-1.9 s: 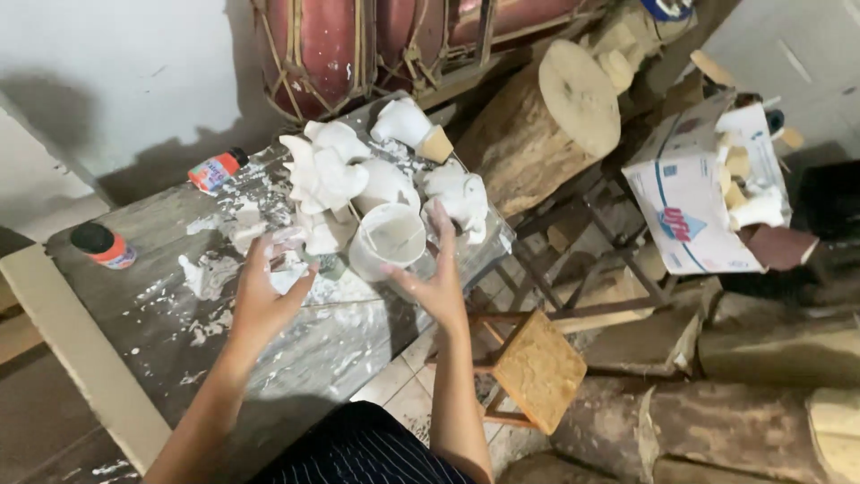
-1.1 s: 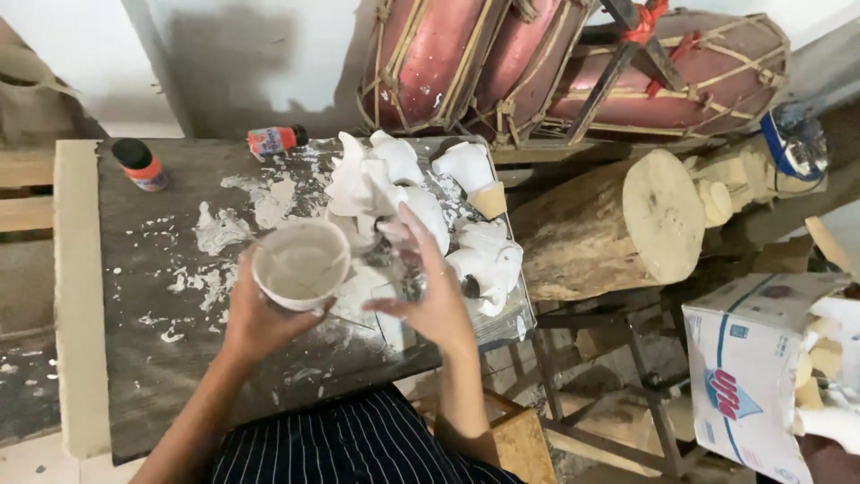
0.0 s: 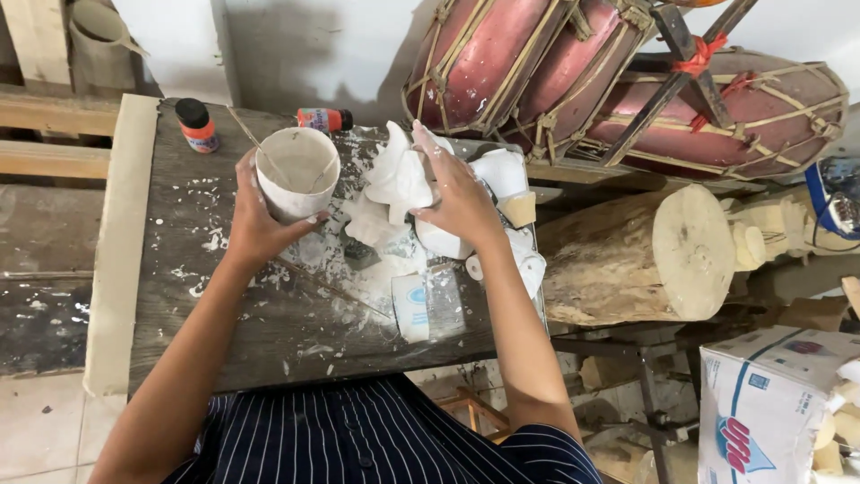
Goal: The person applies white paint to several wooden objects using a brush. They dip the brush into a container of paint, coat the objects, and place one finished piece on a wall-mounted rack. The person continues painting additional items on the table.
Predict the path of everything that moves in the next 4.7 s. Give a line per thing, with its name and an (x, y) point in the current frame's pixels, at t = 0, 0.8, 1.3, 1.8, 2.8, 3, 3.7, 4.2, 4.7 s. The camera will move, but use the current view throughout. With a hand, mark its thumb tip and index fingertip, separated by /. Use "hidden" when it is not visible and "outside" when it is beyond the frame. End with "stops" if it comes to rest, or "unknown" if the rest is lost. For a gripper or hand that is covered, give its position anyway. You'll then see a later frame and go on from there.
white plastic paint cup: (297, 173) (297, 179) (297, 179) (297, 179) (305, 191) (310, 211) (309, 220) (278, 181) (278, 180)
carved puppet head with pointed crown: (399, 175) (343, 260) (328, 285) (332, 270) (316, 261) stops
thin white paintbrush: (324, 172) (324, 172) (324, 172) (324, 172) (325, 189) (324, 200) (318, 214) (399, 256) (373, 253)
left hand: (323, 217)/(261, 148) (327, 321)/(241, 241) (324, 341)/(278, 263) (325, 331)/(269, 254) (305, 235)/(280, 176) (308, 248)/(288, 195) (315, 247)/(299, 206) (290, 219)/(253, 154) (321, 307)/(254, 234)
right hand: (415, 217)/(418, 131) (353, 307)/(390, 212) (343, 319)/(358, 244) (346, 304)/(362, 235) (332, 190)/(334, 186) (330, 200)/(331, 191) (322, 228)/(304, 222) (446, 250)/(428, 253) (392, 249)/(383, 253)

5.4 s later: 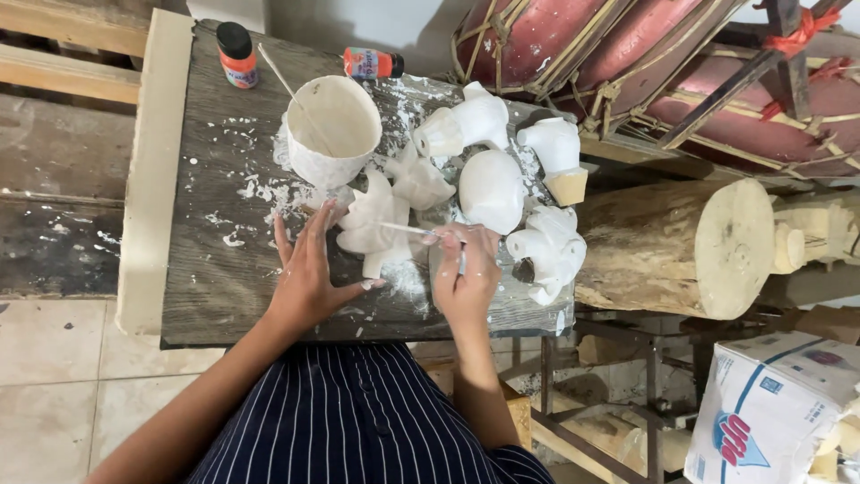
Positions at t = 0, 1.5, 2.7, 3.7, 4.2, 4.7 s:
thin white paintbrush: (419, 231) (439, 269) hidden (450, 181) (439, 255) (438, 254)
left hand: (376, 289)/(329, 203) (372, 287)/(342, 208) (368, 286)/(334, 211) (364, 284)/(333, 207) (364, 275)/(343, 204) (366, 268)/(365, 206)
right hand: (452, 234)/(439, 235) (480, 264)/(460, 272) (373, 132)/(367, 132) (517, 174)/(490, 182) (487, 247)/(464, 254) (477, 252)/(457, 256)

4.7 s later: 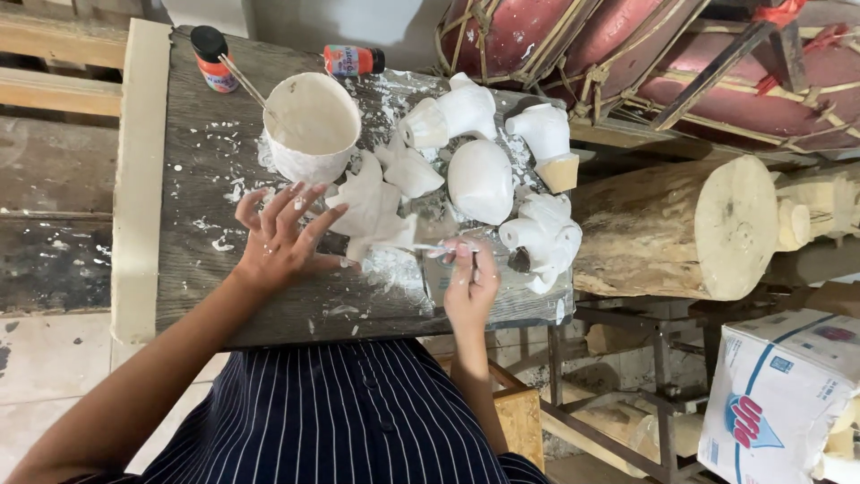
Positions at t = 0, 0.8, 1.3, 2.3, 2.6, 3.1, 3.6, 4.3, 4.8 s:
thin white paintbrush: (423, 247) (420, 235) (418, 225) hidden hidden hidden hidden (321, 114) (321, 114)
white puppet torso with neck hole: (450, 113) (450, 113) (450, 113) (452, 108) (459, 93) (505, 95) (515, 103) (523, 103) (523, 103)
small white carved puppet head: (408, 168) (408, 168) (408, 168) (408, 168) (408, 168) (408, 168) (408, 168) (412, 152) (411, 144)
left hand: (353, 266)/(347, 203) (361, 237)/(361, 196) (356, 247)/(355, 202) (378, 137)/(375, 93) (394, 118)/(394, 68) (390, 106)/(382, 62) (388, 115)/(384, 83) (372, 258)/(355, 200) (351, 270)/(317, 204)
right hand: (463, 244)/(444, 249) (464, 238)/(447, 241) (448, 226)/(431, 222) (450, 82)/(494, 97) (457, 82)/(502, 71) (492, 121)/(536, 78) (501, 116)/(547, 87) (435, 187)/(405, 120) (435, 173)/(401, 118)

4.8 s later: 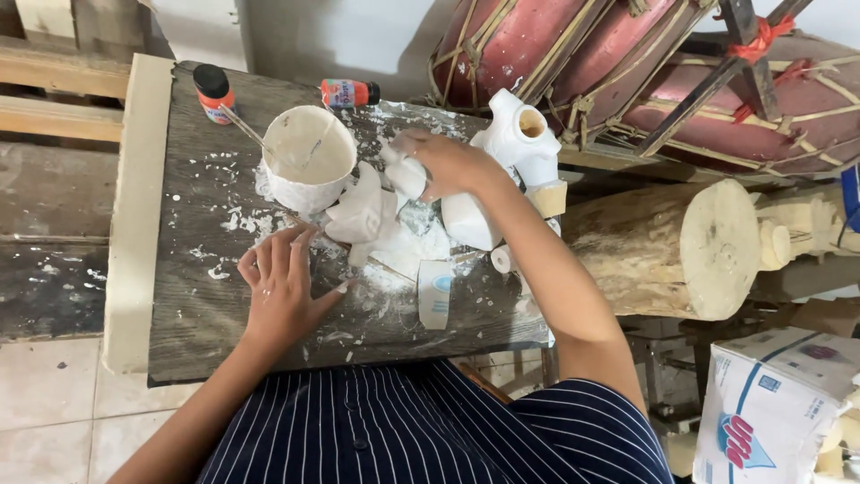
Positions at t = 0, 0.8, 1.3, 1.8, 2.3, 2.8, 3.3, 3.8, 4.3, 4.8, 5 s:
white plastic paint cup: (309, 157) (309, 157) (309, 157) (309, 157) (307, 155) (314, 173) (313, 190) (313, 187) (326, 196) (303, 154) (303, 151)
carved puppet head with pointed crown: (359, 212) (365, 215) (380, 207) (378, 207) (367, 192) stops
thin white paintbrush: (317, 145) (317, 145) (317, 145) (317, 145) (322, 136) (356, 186) (354, 196) (338, 205) (360, 210) (453, 218) (430, 223)
small white carved puppet head: (404, 172) (425, 144) stops
left hand: (345, 295)/(312, 230) (345, 281)/(308, 230) (343, 267)/(312, 224) (343, 269)/(313, 222) (338, 204)/(232, 136) (290, 168)/(303, 135) (284, 190)/(315, 153) (281, 183)/(312, 148) (285, 185)/(314, 153) (263, 142)/(276, 113) (277, 140)/(277, 103)
right hand: (428, 199)/(394, 146) (388, 170)/(365, 159) (404, 168)/(382, 151) (399, 174)/(383, 148) (339, 145)/(330, 124) (347, 186)/(342, 180) (353, 201)/(353, 196) (337, 206)/(333, 202) (360, 206)/(351, 204) (499, 227)/(484, 229) (466, 227)/(451, 228)

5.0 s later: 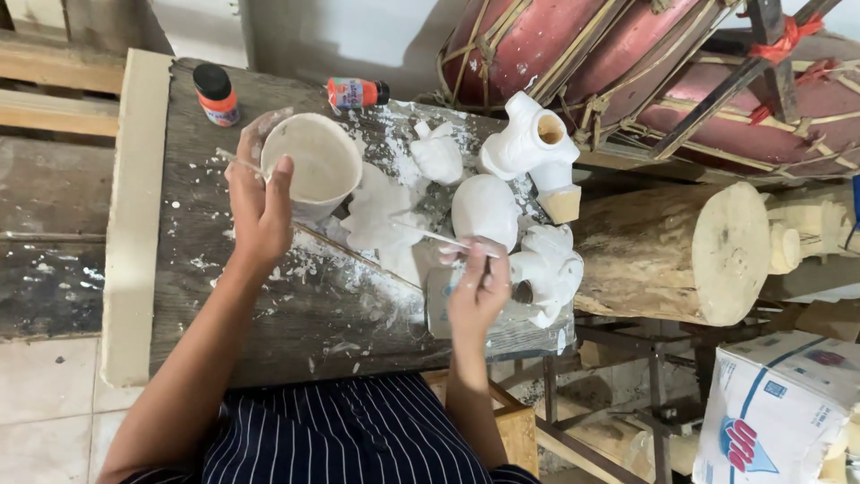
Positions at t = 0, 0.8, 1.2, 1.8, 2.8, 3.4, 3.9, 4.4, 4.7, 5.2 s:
thin white paintbrush: (443, 238) (409, 252) (415, 248) (428, 256) (402, 259) (400, 246) (427, 234) (436, 219) (388, 249) (433, 185)
left hand: (285, 156)/(284, 114) (339, 292)/(310, 248) (359, 270)/(330, 226) (356, 258)/(335, 222) (363, 252)/(340, 226) stops
right hand: (481, 244)/(465, 244) (441, 280)/(430, 268) (448, 273)/(435, 264) (454, 280)/(443, 267) (427, 287)/(409, 284) (428, 276)/(412, 273) (451, 254)/(439, 255) (475, 231)/(457, 231) (413, 271)/(401, 274) (473, 206)/(455, 197)

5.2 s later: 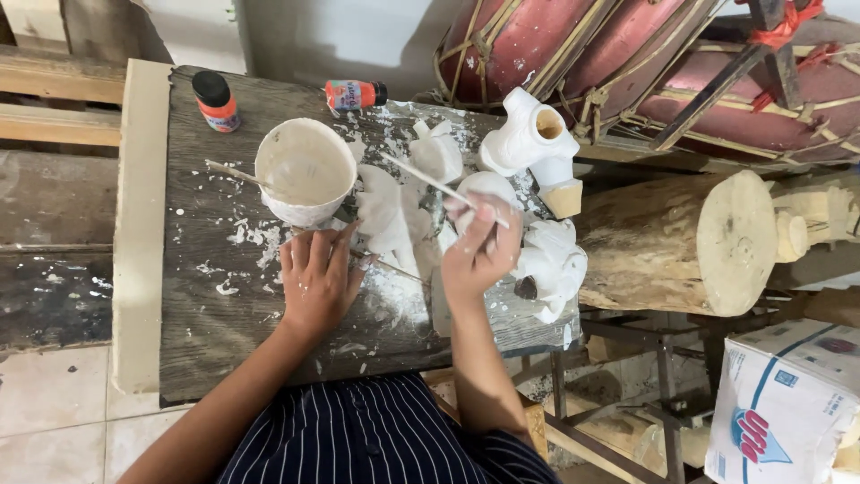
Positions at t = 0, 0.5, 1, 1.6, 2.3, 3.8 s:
thin white paintbrush: (437, 184) (390, 171) (338, 156) (431, 215) (440, 213) (434, 206)
left hand: (365, 252)/(349, 228) (367, 254)/(347, 229) (367, 254)/(348, 226) (364, 254)/(347, 231) (359, 256)/(346, 230) (331, 221)/(262, 166)
right hand: (477, 204)/(459, 195) (308, 168)/(310, 168) (355, 144)/(341, 146) (480, 212)/(459, 217) (471, 218)/(455, 217) (460, 217)/(449, 208)

